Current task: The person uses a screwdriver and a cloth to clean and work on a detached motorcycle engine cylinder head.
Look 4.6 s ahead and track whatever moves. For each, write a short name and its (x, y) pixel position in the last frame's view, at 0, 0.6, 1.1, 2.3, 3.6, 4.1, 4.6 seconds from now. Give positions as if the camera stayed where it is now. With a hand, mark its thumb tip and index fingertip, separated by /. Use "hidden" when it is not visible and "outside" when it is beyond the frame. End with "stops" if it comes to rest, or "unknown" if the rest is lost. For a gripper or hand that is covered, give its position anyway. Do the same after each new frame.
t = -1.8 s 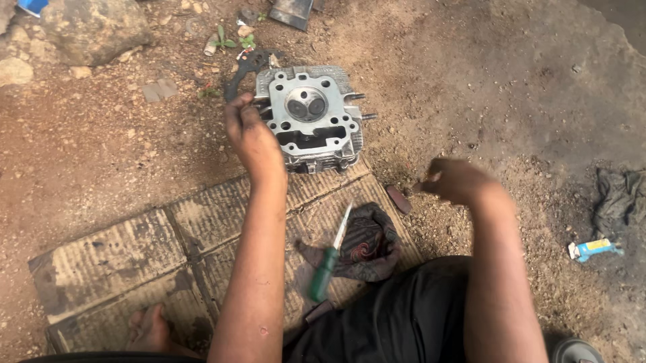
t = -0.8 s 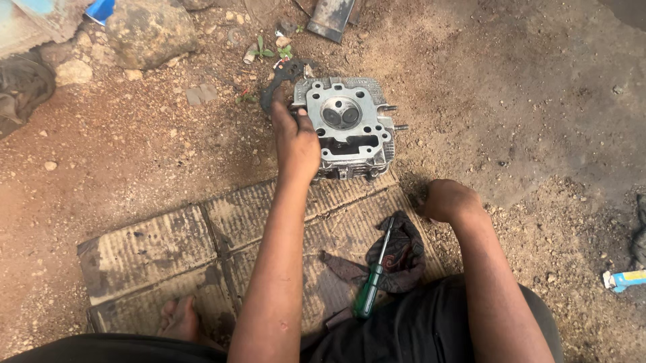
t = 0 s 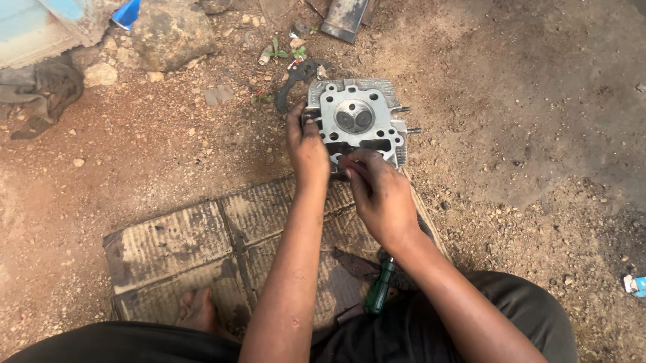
dark red patterned cloth: (365, 266) (365, 266) (365, 266) (365, 266) (365, 266) (365, 266) (402, 265)
small maroon sandpaper piece: (347, 161) hidden hidden hidden (431, 210) (428, 200) (428, 200)
left hand: (310, 124)/(308, 105) (311, 123)/(307, 105) (312, 126)/(306, 109) (317, 136)/(307, 117) (312, 135)/(307, 123) stops
right hand: (351, 172)/(353, 159) (348, 199)/(338, 194) (344, 176)/(348, 171) (340, 181)/(346, 183) (420, 206)/(414, 195) (344, 309)/(344, 297) (425, 239)/(416, 217)

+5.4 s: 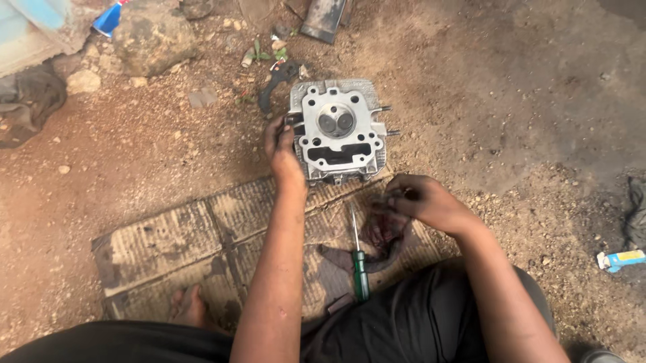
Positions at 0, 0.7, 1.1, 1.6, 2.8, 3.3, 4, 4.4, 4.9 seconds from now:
dark red patterned cloth: (385, 232) (358, 205) (360, 203) (355, 206) (358, 199) (368, 211) (366, 205) (362, 197) (336, 185)
left hand: (291, 128)/(286, 115) (289, 133)/(286, 124) (288, 129)/(287, 119) (290, 135)/(288, 123) (290, 130)/(287, 118) (297, 140)/(294, 129) (302, 126)/(286, 115) (302, 123)/(291, 118) (302, 121)/(293, 120)
right hand: (398, 207)/(389, 202) (378, 187)/(372, 159) (386, 182)/(385, 171) (339, 173)/(350, 160) (356, 168)/(359, 158) (370, 165)/(379, 154) (368, 163)/(377, 159) (364, 180)/(374, 176) (344, 199)/(349, 196)

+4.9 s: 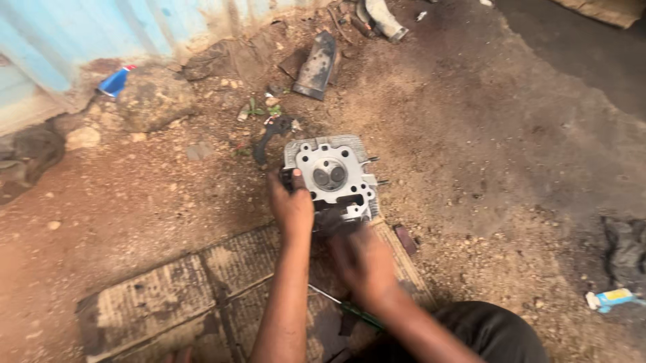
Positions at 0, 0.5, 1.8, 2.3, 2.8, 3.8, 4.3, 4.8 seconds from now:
dark red patterned cloth: (331, 230) (353, 235) (366, 250) (379, 238) (378, 249) (348, 244) (367, 250) (374, 254)
right hand: (339, 245)/(344, 241) (347, 241)/(348, 234) (375, 236)/(369, 227) (351, 234)/(351, 219) (332, 246)/(328, 227) (350, 242)/(344, 224) (386, 215)/(382, 209) (332, 250)/(324, 233)

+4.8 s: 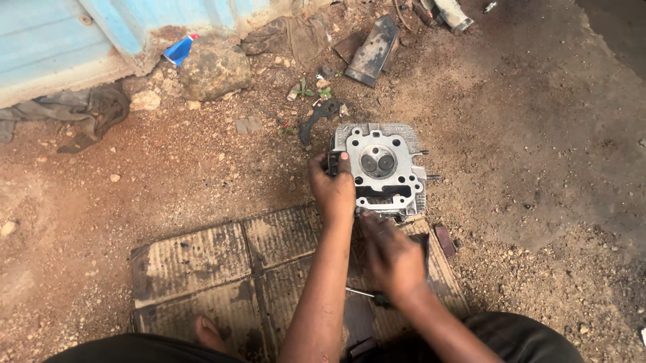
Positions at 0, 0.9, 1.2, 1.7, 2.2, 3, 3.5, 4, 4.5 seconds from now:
silver engine cylinder head: (378, 171) (375, 171) (378, 172) (382, 191) (388, 202) (393, 208) (386, 193) stops
dark red patterned cloth: (416, 246) (412, 205) (414, 201) (431, 232) (434, 246) (419, 209) (415, 196) (420, 205) (407, 203)
left hand: (344, 154)/(331, 156) (343, 155)/(330, 157) (346, 158)/(332, 157) (346, 178)/(332, 170) (349, 197)/(336, 180) (351, 201)/(336, 184) (345, 183)/(332, 167) (348, 177)/(336, 167) (346, 174)/(336, 164)
right hand: (372, 237)/(366, 218) (373, 227)/(376, 213) (379, 212)/(381, 205) (374, 236)/(373, 219) (383, 262)/(374, 248) (418, 229)/(415, 221) (410, 220)/(405, 203) (399, 228)/(401, 228) (384, 233)/(379, 227)

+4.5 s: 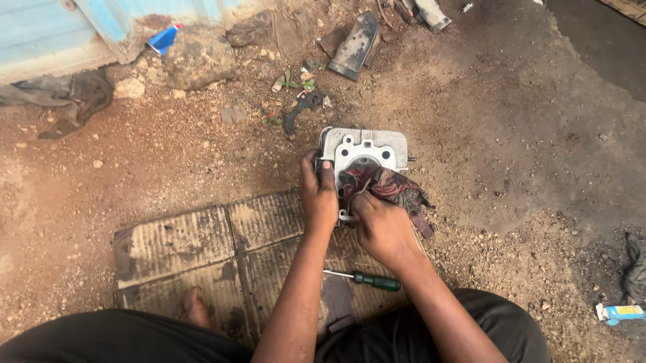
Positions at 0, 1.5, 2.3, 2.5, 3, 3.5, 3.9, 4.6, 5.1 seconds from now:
dark red patterned cloth: (384, 188) (381, 179) (384, 185) (396, 186) (377, 188) (374, 199) (370, 204) (368, 207) (386, 212)
left hand: (327, 161)/(318, 151) (326, 164)/(320, 150) (330, 167)/(324, 155) (329, 167)/(323, 155) (324, 171)/(318, 155) (323, 171)/(304, 151) (322, 173)/(301, 153) (323, 154)/(300, 145) (317, 168)/(315, 160)
right hand: (362, 216)/(357, 210) (368, 205)/(363, 195) (370, 209)/(368, 201) (384, 208)/(383, 205) (365, 211)/(365, 207) (372, 228)/(366, 223) (364, 234)/(364, 229) (374, 240)/(359, 234) (468, 166)/(461, 155)

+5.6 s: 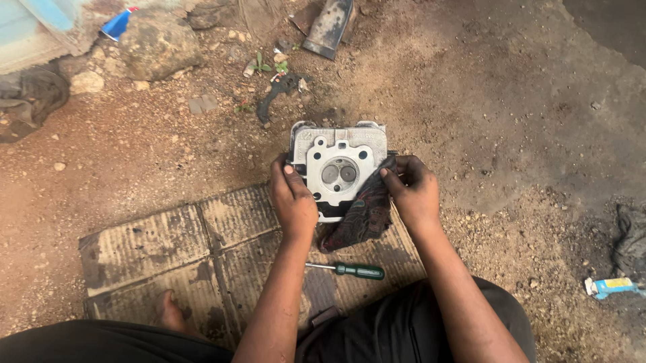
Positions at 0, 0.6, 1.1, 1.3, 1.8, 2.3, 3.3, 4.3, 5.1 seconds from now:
silver engine cylinder head: (339, 172) (339, 170) (340, 169) (340, 170) (339, 167) (339, 165) (334, 170) (331, 162) (333, 168)
green-handled screwdriver: (340, 268) (340, 268) (340, 268) (340, 268) (340, 268) (334, 277) (379, 250) (355, 232) (371, 247)
dark red patterned cloth: (364, 212) (382, 206) (468, 190) (463, 181) (429, 184) (417, 223) stops
left hand: (288, 166)/(288, 154) (288, 162)/(290, 155) (289, 161)/(293, 154) (288, 161)/(291, 156) (286, 157)/(289, 152) (287, 152)/(294, 153) (284, 164)/(283, 163) (282, 157)/(287, 162) (284, 165)/(291, 169)
right hand: (384, 172)/(389, 166) (427, 162)/(424, 154) (501, 152)/(503, 149) (504, 149)/(502, 143) (428, 167)/(424, 164) (343, 276)/(343, 262) (375, 250)/(377, 221) (353, 234)/(373, 208) (384, 247)/(380, 220)

